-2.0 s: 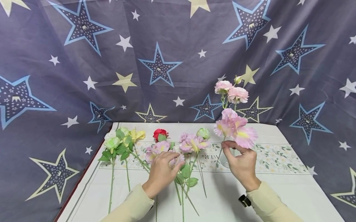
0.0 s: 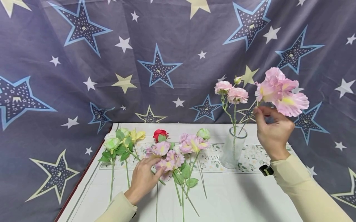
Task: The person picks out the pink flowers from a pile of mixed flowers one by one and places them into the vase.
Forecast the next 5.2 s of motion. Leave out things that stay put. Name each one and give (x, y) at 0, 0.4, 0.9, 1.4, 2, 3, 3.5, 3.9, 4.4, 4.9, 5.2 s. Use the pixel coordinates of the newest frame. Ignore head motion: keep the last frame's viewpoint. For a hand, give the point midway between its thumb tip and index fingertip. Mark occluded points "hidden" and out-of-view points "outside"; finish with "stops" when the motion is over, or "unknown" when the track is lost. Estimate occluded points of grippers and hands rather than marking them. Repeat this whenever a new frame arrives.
pink and yellow iris flower: (279, 94) (277, 97) (256, 107) (249, 112) (248, 120) (249, 124) stops
left hand: (160, 163) (160, 163) (158, 164) (158, 164) (158, 164) (159, 163) (157, 165) (155, 168) (155, 175) (155, 178) (152, 181)
right hand: (252, 109) (251, 109) (239, 119) (236, 125) (233, 130) (235, 142) (230, 147) (225, 153) (217, 161) (211, 167) (209, 170)

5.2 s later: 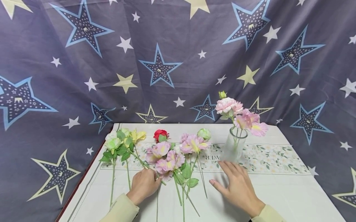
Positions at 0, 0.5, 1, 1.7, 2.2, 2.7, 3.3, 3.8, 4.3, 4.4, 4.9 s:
pink and yellow iris flower: (159, 150) (157, 151) (153, 145) (160, 136) (165, 130) (173, 129) (181, 129) (190, 132) (199, 134) (201, 134) (207, 135)
left hand: (153, 180) (150, 182) (148, 176) unknown
right hand: (210, 169) (210, 172) (211, 172) (211, 171) (211, 170) (210, 168) (207, 168) (206, 164) (205, 161) (204, 161) (203, 158)

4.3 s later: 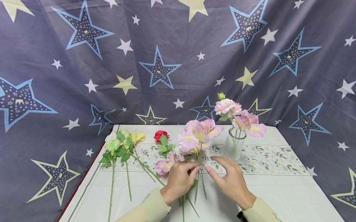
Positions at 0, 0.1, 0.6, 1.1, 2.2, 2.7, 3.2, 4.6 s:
pink and yellow iris flower: (198, 135) (200, 135) (206, 136) (210, 136) (220, 133) (231, 125) (245, 120) (288, 84)
right hand: (204, 162) (203, 161) (202, 159) (202, 158) (211, 154) (221, 147) (230, 140) (260, 111)

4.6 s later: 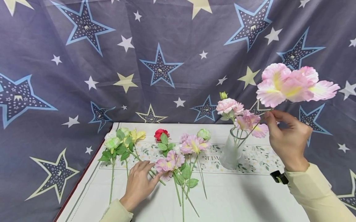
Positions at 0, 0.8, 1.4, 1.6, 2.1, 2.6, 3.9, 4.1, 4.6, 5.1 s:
pink and yellow iris flower: (293, 85) (295, 78) (259, 97) (252, 102) (244, 110) (242, 116) (243, 131) stops
left hand: (154, 168) (154, 168) (155, 169) (155, 169) (155, 169) (155, 169) (156, 168) (156, 168) (158, 168) (166, 178)
right hand: (263, 112) (264, 103) (245, 117) (240, 121) (235, 128) (233, 133) (238, 147) (235, 151) (226, 161) (221, 168)

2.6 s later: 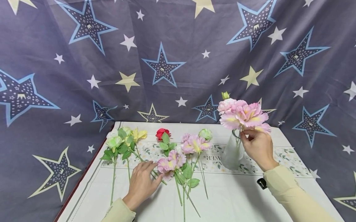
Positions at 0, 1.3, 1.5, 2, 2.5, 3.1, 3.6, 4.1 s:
pink and yellow iris flower: (245, 116) (246, 131) stops
left hand: (157, 168) (158, 167) (158, 167) (159, 167) (167, 178) (175, 178) (175, 178) (170, 176)
right hand: (236, 133) (240, 147) (237, 151) (228, 161) (223, 168) stops

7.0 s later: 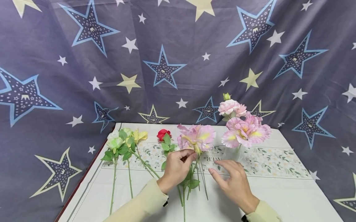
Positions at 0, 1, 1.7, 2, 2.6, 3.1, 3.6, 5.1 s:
pink and yellow iris flower: (196, 137) (204, 140) (218, 139) (235, 134) (260, 127) (283, 121) (299, 112) (290, 104)
left hand: (193, 154) (201, 157) (200, 159) (191, 156) (175, 153) (167, 154) (162, 155) (161, 156)
right hand: (207, 165) (199, 166) (210, 161) (223, 156) (245, 147) (258, 142) (270, 132) (258, 121)

